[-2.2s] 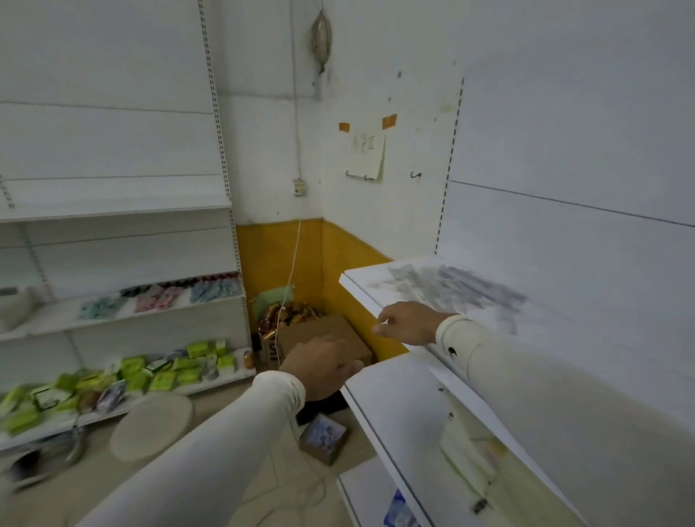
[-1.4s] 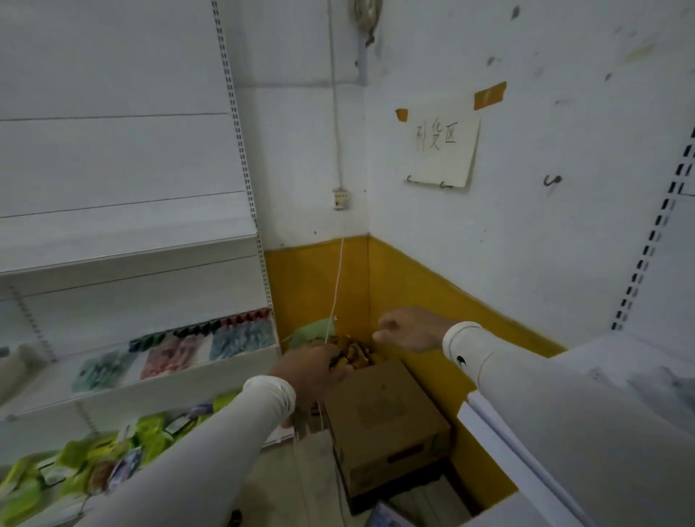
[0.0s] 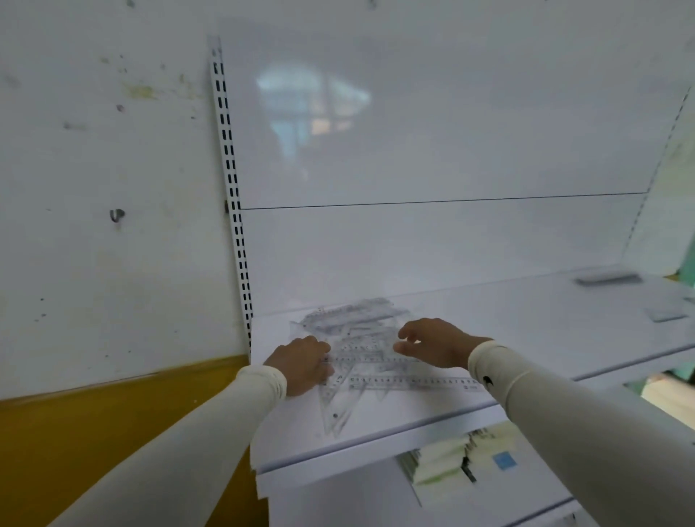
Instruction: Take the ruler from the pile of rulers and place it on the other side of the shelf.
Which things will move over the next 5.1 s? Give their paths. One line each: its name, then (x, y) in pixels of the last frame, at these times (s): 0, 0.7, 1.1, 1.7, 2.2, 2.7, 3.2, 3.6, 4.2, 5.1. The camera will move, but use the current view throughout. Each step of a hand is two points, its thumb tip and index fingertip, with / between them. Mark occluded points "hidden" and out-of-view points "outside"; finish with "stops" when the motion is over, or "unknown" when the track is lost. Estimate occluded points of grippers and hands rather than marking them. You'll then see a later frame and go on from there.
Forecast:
clear straight ruler: (364, 358) (335, 355) (292, 364) (308, 358) (405, 355) (694, 395) outside outside outside (614, 272)
clear narrow set square: hidden hidden hidden (361, 313) (447, 312) outside outside outside outside (680, 260)
left hand: (332, 363)/(325, 360) (286, 362)/(286, 348) (237, 380)/(238, 372) (252, 371)/(253, 360) (359, 359)/(360, 346) (629, 382)/(628, 369) outside outside (691, 275)/(684, 269) (595, 275)/(584, 270)
right hand: (394, 344)/(400, 336) (387, 328)/(389, 320) (357, 335)/(362, 314) (368, 320)/(376, 303) (452, 322)/(461, 310) outside outside outside outside (687, 266)/(683, 266)

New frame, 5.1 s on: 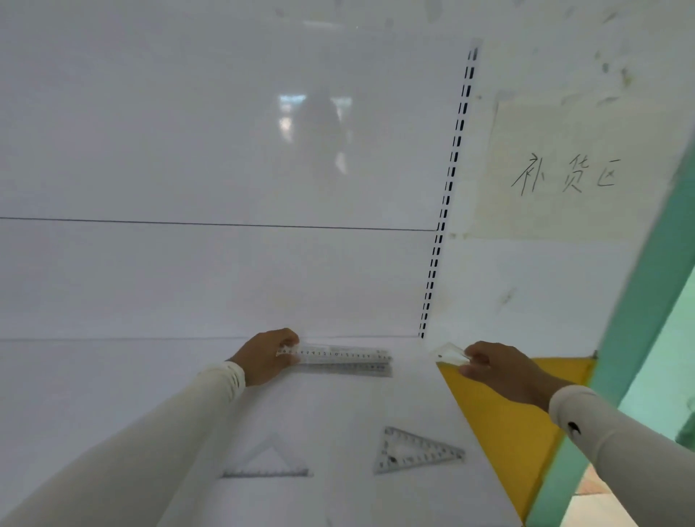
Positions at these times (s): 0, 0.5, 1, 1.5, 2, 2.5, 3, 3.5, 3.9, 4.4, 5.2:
clear straight ruler: (335, 354) (336, 357) (344, 368) (344, 368) (344, 368) (344, 368) (344, 368) (344, 368) hidden hidden hidden
clear narrow set square: (451, 354) (449, 370) (416, 375) (408, 423) (425, 444) (406, 449) (413, 461) hidden hidden hidden hidden
left hand: (294, 356)/(294, 343) (295, 363)/(297, 349) (305, 385)/(297, 359) (376, 520)/(353, 479) outside/(348, 508) outside/(345, 513) outside outside outside unknown
right hand: (460, 366)/(466, 363) (455, 381)/(462, 374) (424, 388)/(430, 374) (412, 434)/(409, 408) (430, 450)/(435, 431) (413, 460)/(409, 421) (386, 442)/(384, 405) (89, 522)/(117, 465) outside unknown

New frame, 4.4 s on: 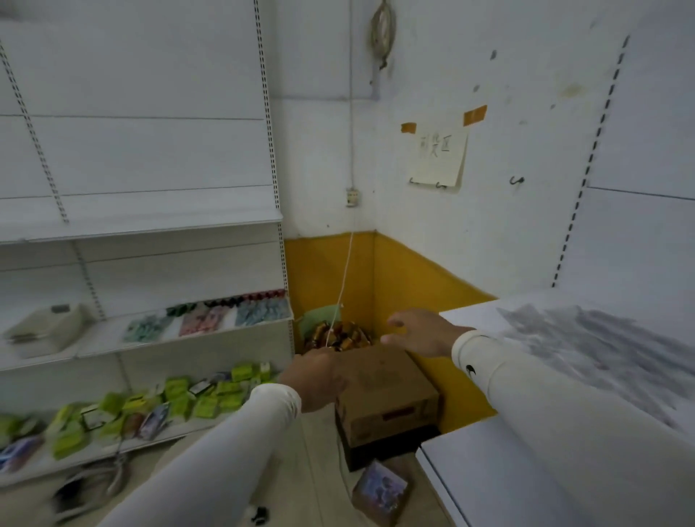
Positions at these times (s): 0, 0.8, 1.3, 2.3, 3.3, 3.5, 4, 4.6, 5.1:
clear stencil ruler: hidden hidden hidden (561, 331) (522, 297) (524, 298) (526, 299) (524, 301) (519, 297)
left hand: (350, 377)/(342, 375) (411, 277)/(415, 271) (505, 296)/(523, 290) (529, 305)/(549, 308) (492, 281)/(502, 282) (494, 281)/(502, 282) (499, 285)/(510, 282) (497, 286)/(508, 284) (492, 285)/(505, 282)
right hand: (382, 336)/(389, 325) (437, 263)/(450, 261) (560, 310)/(594, 318) (602, 341)/(640, 346) (567, 338)/(611, 345) (578, 334)/(627, 349) (595, 322)/(598, 327) (565, 347)/(621, 342) (581, 336)/(623, 329)

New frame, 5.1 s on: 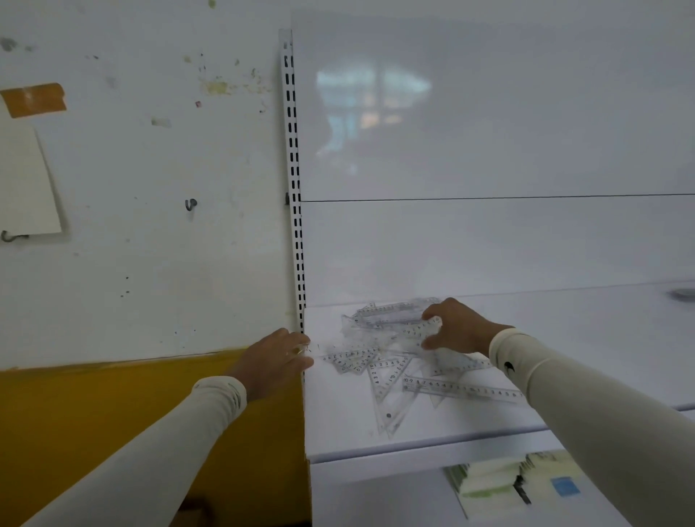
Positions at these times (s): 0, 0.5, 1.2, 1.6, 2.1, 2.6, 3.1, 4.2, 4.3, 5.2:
clear stencil ruler: (347, 346) (419, 365) outside outside outside outside outside outside outside outside
clear triangular set square: (419, 329) (488, 334) outside outside outside outside outside outside outside outside
left hand: (312, 352)/(311, 337) (389, 364)/(391, 345) outside outside outside outside outside outside/(685, 275) outside/(680, 284) outside/(692, 339)
right hand: (419, 345)/(421, 317) (482, 345)/(493, 318) outside outside outside outside outside outside outside outside

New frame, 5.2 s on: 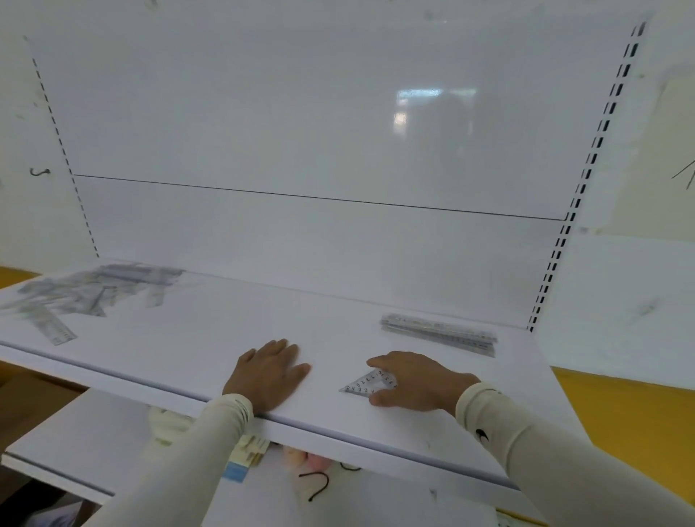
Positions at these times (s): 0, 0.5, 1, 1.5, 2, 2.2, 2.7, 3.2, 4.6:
left hand: (305, 363)/(298, 353) (307, 362)/(291, 357) (105, 392)/(94, 378) outside outside outside (6, 272)/(23, 266) (35, 292)/(65, 279) outside
right hand: (369, 396)/(367, 356) (357, 331)/(361, 318) (137, 349)/(149, 334) outside outside outside (41, 256)/(67, 253) (67, 279)/(98, 277) (49, 268)/(58, 262)

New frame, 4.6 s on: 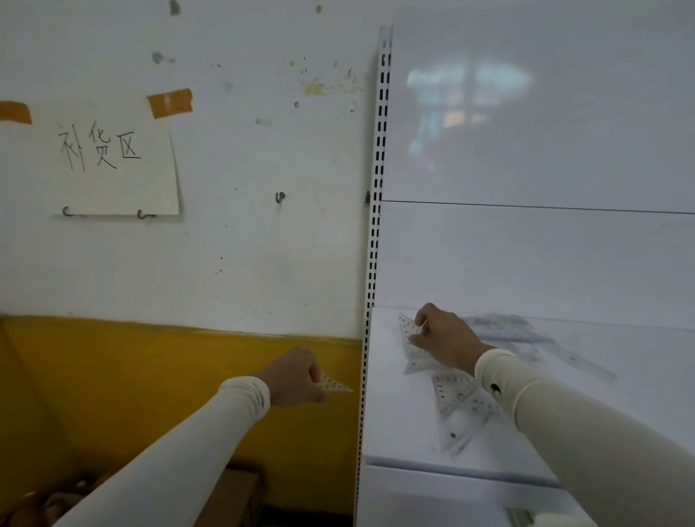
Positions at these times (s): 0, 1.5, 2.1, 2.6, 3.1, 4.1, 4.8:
clear triangular set square: (332, 385) (395, 361) outside outside outside outside outside
clear triangular set square: hidden (467, 366) outside hidden hidden outside outside
left hand: (329, 391)/(319, 376) (402, 377)/(398, 342) outside outside outside outside outside
right hand: (411, 337)/(418, 327) (465, 381)/(470, 357) outside outside unknown

